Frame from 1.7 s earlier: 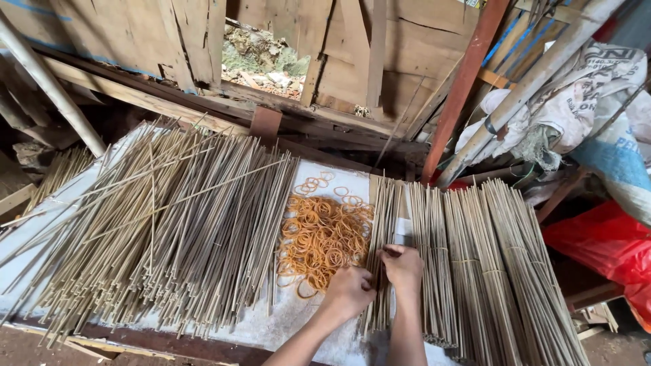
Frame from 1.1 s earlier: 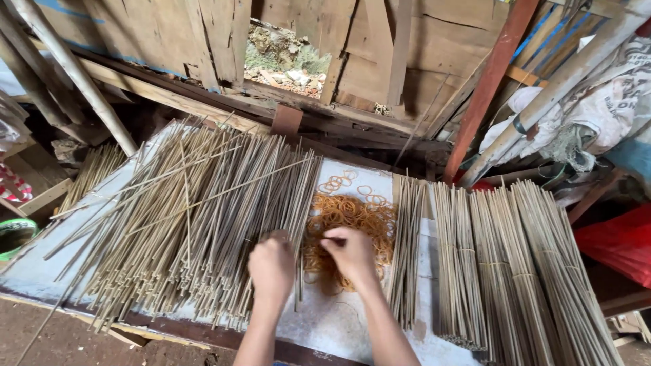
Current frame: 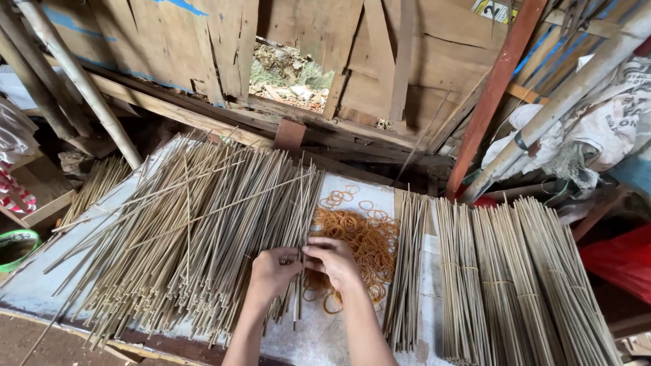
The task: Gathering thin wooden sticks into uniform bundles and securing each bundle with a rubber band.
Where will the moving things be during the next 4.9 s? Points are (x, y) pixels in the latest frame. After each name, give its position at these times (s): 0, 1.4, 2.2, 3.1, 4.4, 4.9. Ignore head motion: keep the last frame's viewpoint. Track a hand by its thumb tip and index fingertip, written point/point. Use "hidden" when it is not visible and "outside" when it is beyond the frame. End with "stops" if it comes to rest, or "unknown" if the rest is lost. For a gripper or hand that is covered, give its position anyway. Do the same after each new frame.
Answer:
small bunch of thin wooden sticks: (304, 242) (399, 272) hidden hidden hidden hidden
small bunch of thin wooden sticks: hidden hidden (301, 244) (315, 242) (404, 279) hidden
left hand: (302, 265)/(296, 251) (385, 284)/(396, 281) (288, 263)/(285, 257) (307, 251)/(307, 250) (398, 290)/(403, 284) (279, 257)/(281, 252)
right hand: (304, 252)/(306, 240) (399, 287)/(402, 278) (299, 276)/(302, 276) (307, 263)/(313, 257) (393, 307)/(404, 298) (304, 289)/(305, 283)

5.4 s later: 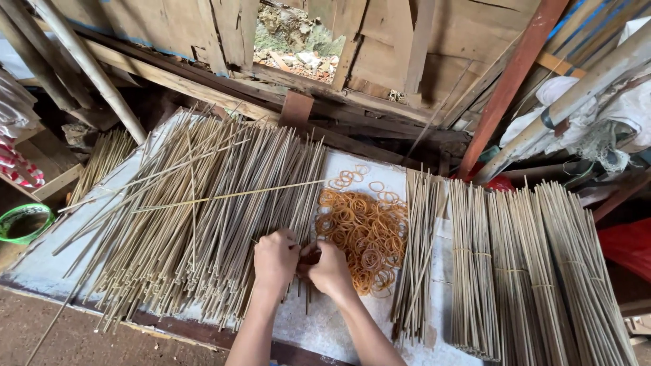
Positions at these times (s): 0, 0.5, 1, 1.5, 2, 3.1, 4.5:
small bunch of thin wooden sticks: hidden hidden (307, 225) (307, 224) (315, 219) (325, 223) (418, 252)
left hand: (297, 247)/(292, 241) (294, 246)/(297, 246) (300, 241)/(297, 243) (299, 247)/(297, 241) (296, 258)/(297, 255) (305, 257)/(303, 247) (381, 269)/(383, 272)
right hand: (309, 269)/(302, 257) (304, 263)/(303, 255) (303, 262)/(304, 253) (308, 262)/(316, 252) (314, 256)/(322, 245) (310, 255)/(322, 241) (405, 257)/(416, 248)

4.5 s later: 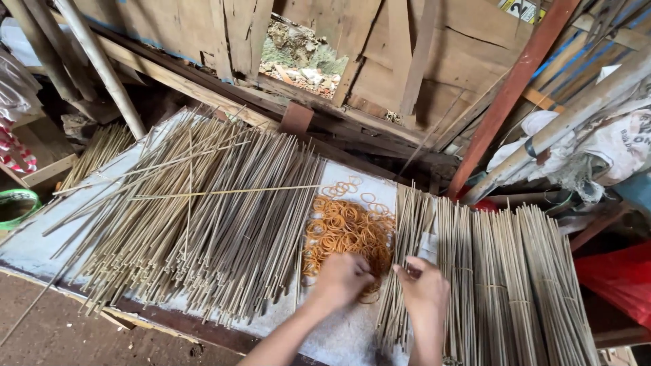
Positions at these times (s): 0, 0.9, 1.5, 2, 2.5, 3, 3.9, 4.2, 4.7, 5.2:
small bunch of thin wooden sticks: hidden (299, 224) (320, 225) (413, 267) hidden hidden hidden hidden hidden hidden
small bunch of thin wooden sticks: hidden hidden hidden hidden hidden (305, 229) (311, 233) (327, 237) (344, 228) (389, 241)
left hand: (371, 276)/(372, 279) (287, 239)/(287, 244) (311, 242)/(314, 243) (407, 282)/(412, 288) (350, 258)/(360, 275) (294, 254)/(294, 250) (287, 254)/(299, 239) (303, 247)/(305, 234) (329, 274)/(323, 244) (384, 279)/(387, 266)
right hand: (394, 266)/(405, 258) (301, 259)/(299, 248) (315, 252)/(316, 239) (404, 295)/(407, 278) (373, 272)/(374, 262) (316, 274)/(310, 271) (311, 279)/(314, 258) (331, 276)/(331, 263) (347, 272)/(349, 260) (380, 291)/(390, 270)

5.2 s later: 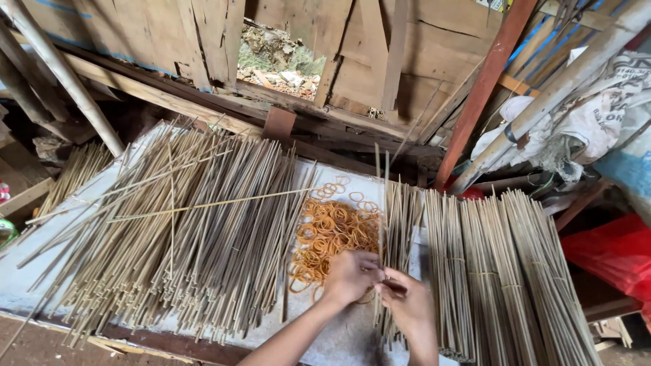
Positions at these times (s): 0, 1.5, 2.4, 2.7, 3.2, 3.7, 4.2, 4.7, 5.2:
small bunch of thin wooden sticks: hidden (287, 232) (293, 229) (291, 229) (336, 232) (398, 265) hidden hidden hidden
long yellowish wooden stick: (214, 204) (196, 195) stops
left hand: (379, 277)/(381, 264) (219, 183)/(218, 182) (271, 255)/(272, 253) (260, 251)/(263, 264) (340, 271)/(343, 251) (391, 283)/(396, 291) (268, 254)/(271, 250) (277, 255)/(277, 255) (284, 255)/(283, 248)
right hand: (377, 289)/(384, 268) (274, 258)/(287, 247) (289, 255)/(292, 250) (283, 254)/(289, 247) (335, 251)/(338, 238) (400, 275)/(401, 269) (288, 252)/(291, 247) (283, 251)/(285, 242) (284, 240)/(285, 237)

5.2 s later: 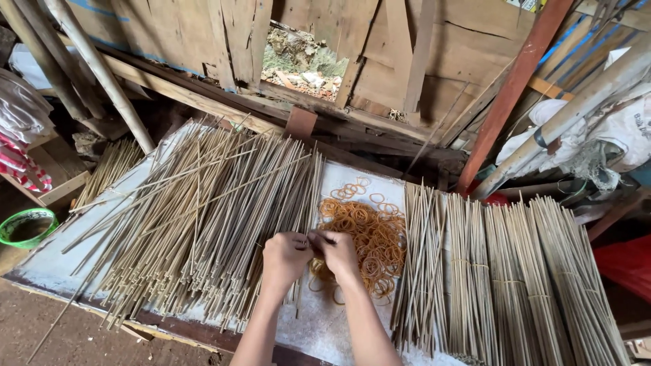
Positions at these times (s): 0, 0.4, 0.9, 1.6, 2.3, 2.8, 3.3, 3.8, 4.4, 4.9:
small bunch of thin wooden sticks: (311, 224) (399, 235) (416, 259) hidden hidden hidden hidden hidden hidden hidden
small bunch of thin wooden sticks: hidden hidden hidden (308, 226) (330, 213) (420, 265) hidden hidden hidden hidden
small bunch of thin wooden sticks: hidden hidden hidden hidden hidden hidden hidden (303, 230) (329, 231) (418, 254)
left hand: (310, 253)/(309, 246) (401, 262)/(401, 250) (392, 258)/(392, 264) (287, 253)/(290, 252) (328, 246)/(328, 240) (413, 276)/(413, 285) (294, 251)/(292, 249) (293, 253)/(296, 248) (327, 253)/(316, 231) (418, 272)/(419, 258)
right hand: (310, 238)/(310, 236) (398, 248)/(404, 242) (415, 259)/(423, 249) (306, 246)/(310, 243) (333, 237)/(334, 227) (421, 277)/(423, 269) (311, 251)/(312, 246) (302, 246)/(308, 240) (327, 234)/(332, 228) (419, 257)/(425, 249)

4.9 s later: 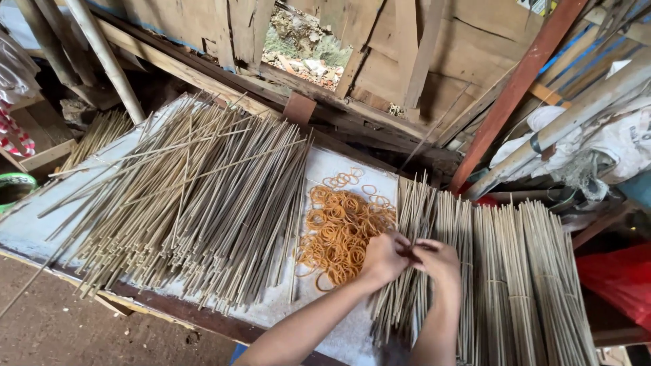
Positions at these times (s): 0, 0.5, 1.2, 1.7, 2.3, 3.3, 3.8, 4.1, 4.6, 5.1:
small bunch of thin wooden sticks: hidden hidden (302, 211) (329, 203) (411, 244) hidden hidden hidden hidden hidden
small bunch of thin wooden sticks: hidden hidden hidden hidden hidden hidden (297, 200) (301, 197) (367, 210) (403, 248)
left hand: (408, 265)/(410, 251) (356, 243)/(359, 238) (282, 228)/(284, 226) (316, 235)/(322, 223) (406, 268)/(409, 275) (286, 225)/(287, 222) (288, 230)/(284, 216) (292, 226)/(287, 213) (359, 243)/(360, 233) (399, 246)/(406, 248)
right hand: (410, 250)/(417, 243) (387, 237)/(391, 230) (301, 232)/(304, 231) (324, 217)/(327, 212) (416, 253)/(419, 247) (300, 212)/(301, 210) (305, 213)/(308, 211) (308, 211)/(306, 207) (361, 230)/(368, 221) (402, 267)/(406, 257)

